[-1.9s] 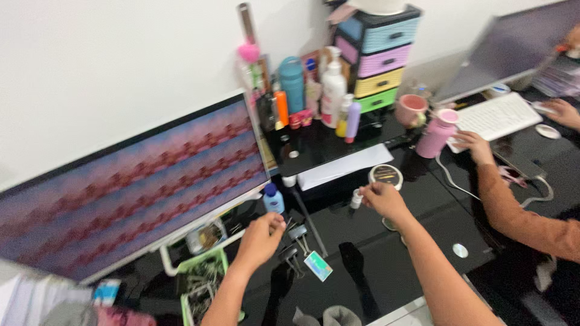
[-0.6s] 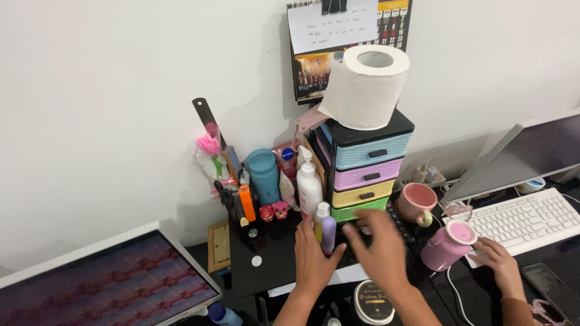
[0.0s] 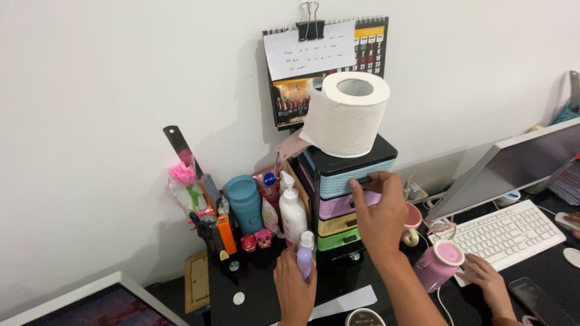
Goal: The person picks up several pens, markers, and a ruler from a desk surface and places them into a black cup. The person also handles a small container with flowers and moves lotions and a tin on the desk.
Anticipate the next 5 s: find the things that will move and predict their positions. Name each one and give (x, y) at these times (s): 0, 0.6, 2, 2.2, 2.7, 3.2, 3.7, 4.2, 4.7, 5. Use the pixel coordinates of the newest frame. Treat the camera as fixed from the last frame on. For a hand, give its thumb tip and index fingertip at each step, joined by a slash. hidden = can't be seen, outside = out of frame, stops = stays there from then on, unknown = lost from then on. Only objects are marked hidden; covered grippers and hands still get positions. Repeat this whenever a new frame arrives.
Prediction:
lavender tube with pink cap: (304, 262) (289, 261) (240, 274) (238, 276) (223, 283) (211, 287) (210, 292) (225, 288) (239, 295) outside
pale pink patterned packet: (270, 217) (270, 217) (266, 224) (258, 215) (249, 286) (241, 292) (241, 297) (253, 301) (255, 321) hidden
red and pink toy figurines: (256, 240) (256, 240) (256, 240) (256, 240) (256, 240) (247, 237) (251, 240) (251, 248) (257, 256) outside
left hand: (313, 263)/(295, 247) (299, 266)/(286, 256) (253, 273)/(242, 267) (251, 272)/(245, 271) (241, 280)/(239, 272) (225, 286)/(219, 282) (225, 290)/(222, 286) (238, 295)/(233, 287) (245, 307)/(236, 295) outside
right hand: (352, 183)/(372, 177) (351, 210)/(362, 212) (275, 220)/(268, 204) (269, 206)/(261, 194) (259, 262)/(252, 254) (249, 246)/(242, 232) (248, 248)/(248, 235) (248, 253)/(249, 241) (258, 265)/(250, 249) (321, 322)/(314, 313)

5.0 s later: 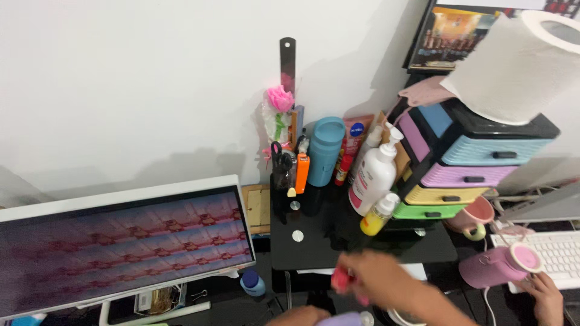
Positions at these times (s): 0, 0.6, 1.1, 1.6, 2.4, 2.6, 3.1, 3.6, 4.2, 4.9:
lavender tube with pink cap: (340, 321) hidden hidden hidden hidden outside stops
red and pink toy figurines: (348, 284) (321, 303) hidden hidden (335, 306) stops
black pen holder with orange attachment: (290, 173) (290, 173) (290, 173) (284, 167) (297, 226) (302, 292) outside outside outside outside
wrapped pink flower: (279, 104) (279, 104) (279, 104) (273, 103) (298, 160) (316, 232) outside outside outside outside
metal ruler: (287, 66) (287, 66) (287, 66) (277, 70) (318, 107) (368, 171) (199, 310) outside outside outside
blue and tan nail files: (297, 125) (297, 125) (297, 125) (290, 122) (318, 184) (291, 229) outside outside outside outside
orange and yellow highlighters: hidden hidden hidden hidden hidden (311, 260) outside outside outside hidden
left hand: outside (326, 294)/(318, 292) (304, 193)/(261, 166) (307, 171)/(257, 156) (316, 228)/(272, 203) (320, 297)/(280, 254) outside outside outside outside/(168, 325)
right hand: (365, 283)/(359, 274) (513, 265)/(495, 250) (502, 270)/(484, 256) (509, 270)/(491, 255) (361, 233)/(362, 220) (343, 252)/(352, 208) outside/(223, 323) outside outside outside

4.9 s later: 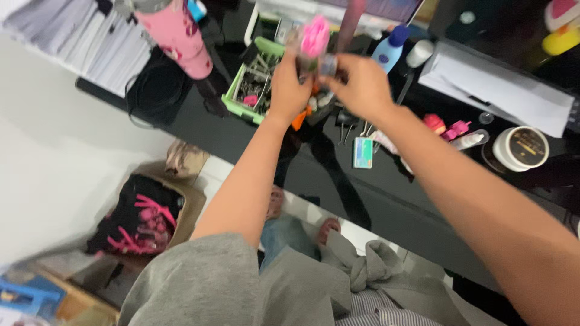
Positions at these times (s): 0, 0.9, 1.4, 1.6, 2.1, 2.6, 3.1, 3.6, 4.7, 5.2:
black pen holder with orange attachment: (310, 105) (316, 113) (315, 114) (319, 113) (316, 112) (316, 112) (316, 112) (316, 112) (316, 112) (322, 116)
wrapped pink flower: (314, 41) (341, 59) (340, 58) (339, 54) (325, 45) (330, 34) outside outside (272, 36) (272, 36)
metal ruler: (351, 25) outside outside outside outside outside outside (346, 6) (380, 87) (380, 87)
blue and tan nail files: (328, 66) (351, 85) (351, 83) (352, 75) (347, 59) (350, 56) (427, 8) (364, 27) (421, 152) (413, 112)
left hand: (311, 73)/(302, 51) (324, 86)/(326, 60) (326, 80)/(334, 62) (325, 72)/(328, 54) (315, 66)/(313, 56) (319, 62)/(324, 55) (315, 30)/(327, 19) outside (318, 100)/(309, 45) (336, 131)/(316, 67)
right hand: (322, 81)/(326, 65) (372, 104)/(416, 54) (338, 94)/(349, 82) (336, 89)/(347, 72) (331, 71)/(339, 54) (339, 71)/(349, 51) (427, 7)/outside (345, 46)/(353, 46) (394, 147)/(404, 139) (380, 120)/(390, 99)

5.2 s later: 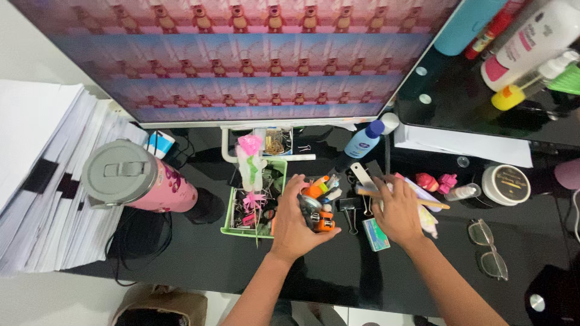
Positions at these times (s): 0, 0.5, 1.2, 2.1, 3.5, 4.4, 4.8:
bunch of blue and clear pens: (333, 184) (326, 186) (323, 187) (383, 187) (262, 161) (269, 169) (264, 169)
orange pen: (323, 180) (323, 182) hidden (372, 164) (257, 147) (274, 147) (278, 161)
clear pen with black cap: hidden hidden hidden hidden (337, 149) (327, 141) (283, 157)
blue and white correction pen: hidden hidden hidden hidden (373, 189) (358, 185) (351, 183)
left hand: (337, 231)/(303, 180) (333, 228)/(304, 185) (331, 227)/(303, 185) (350, 242)/(297, 168) (280, 167)/(278, 186) (286, 167)/(288, 181) (279, 152)/(292, 150)
right hand: (371, 201)/(373, 179) (314, 190)/(312, 180) (320, 191)/(324, 181) (396, 150)/(409, 152) (388, 170)/(392, 170) (332, 156)/(329, 146) (348, 160)/(348, 156)

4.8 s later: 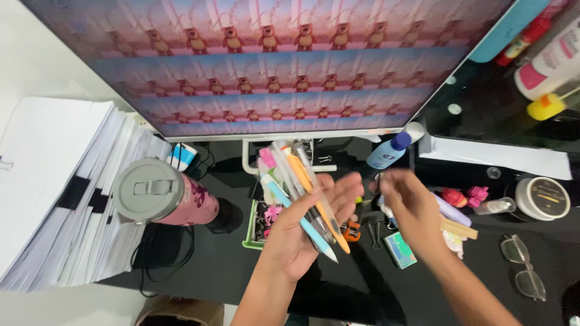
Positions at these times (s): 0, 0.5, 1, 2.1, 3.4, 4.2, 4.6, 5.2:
bunch of blue and clear pens: (300, 206) (335, 209) (326, 247) (365, 229) (305, 190) (312, 187) (304, 181) (332, 189)
orange pen: (316, 199) (352, 197) (341, 226) (356, 202) (314, 179) (310, 161) hidden hidden
clear pen with black cap: (317, 188) (354, 186) (347, 204) (372, 207) (424, 214) (360, 145) hidden hidden
left hand: (316, 187)/(329, 184) (360, 188)/(372, 187) (364, 228)/(373, 222) (383, 208)/(388, 218) (328, 191)/(327, 209) (334, 171)/(337, 178) (320, 194)/(317, 193) (331, 207)/(326, 192)
right hand: (384, 186)/(383, 180) (393, 261)/(405, 247) (396, 275)/(410, 268) (437, 216)/(407, 203) (469, 205)/(473, 203) (373, 161)/(372, 140) (364, 223)/(360, 199) (365, 229)/(356, 211)

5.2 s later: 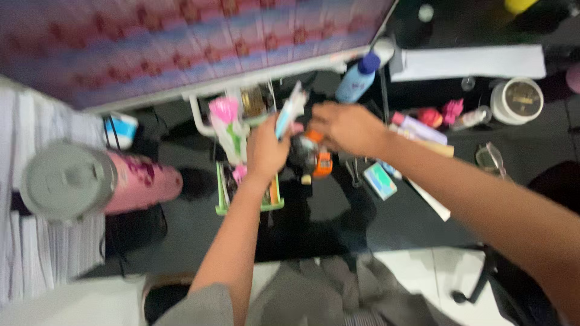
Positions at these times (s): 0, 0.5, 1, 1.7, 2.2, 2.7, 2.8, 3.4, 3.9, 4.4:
bunch of blue and clear pens: (289, 112) (291, 109) (295, 108) (294, 104) (300, 105) (294, 104) (294, 106) (288, 104) (297, 111) (281, 103)
orange and yellow highlighters: (314, 137) hidden hidden (310, 128) (311, 137) (370, 107) (407, 117) (405, 156) (401, 163) (401, 163)
small dark metal scissors: hidden hidden hidden hidden hidden (318, 125) (318, 125) (318, 125) (329, 125) (431, 146)
left hand: (290, 131)/(284, 117) (291, 123)/(283, 117) (292, 128)/(286, 120) (291, 123)/(282, 115) (294, 125)/(286, 113) (296, 120)/(288, 113) (296, 121)/(290, 113) (294, 121)/(284, 107) (301, 120)/(288, 116) (289, 118)/(282, 109)
right hand: (326, 149)/(314, 131) (324, 137)/(307, 125) (320, 131)/(320, 125) (316, 140)/(318, 124) (320, 140)/(310, 126) (395, 118)/(396, 93) (426, 126)/(429, 105) (417, 158)/(434, 142) (349, 116)/(347, 106) (450, 153)/(454, 151)

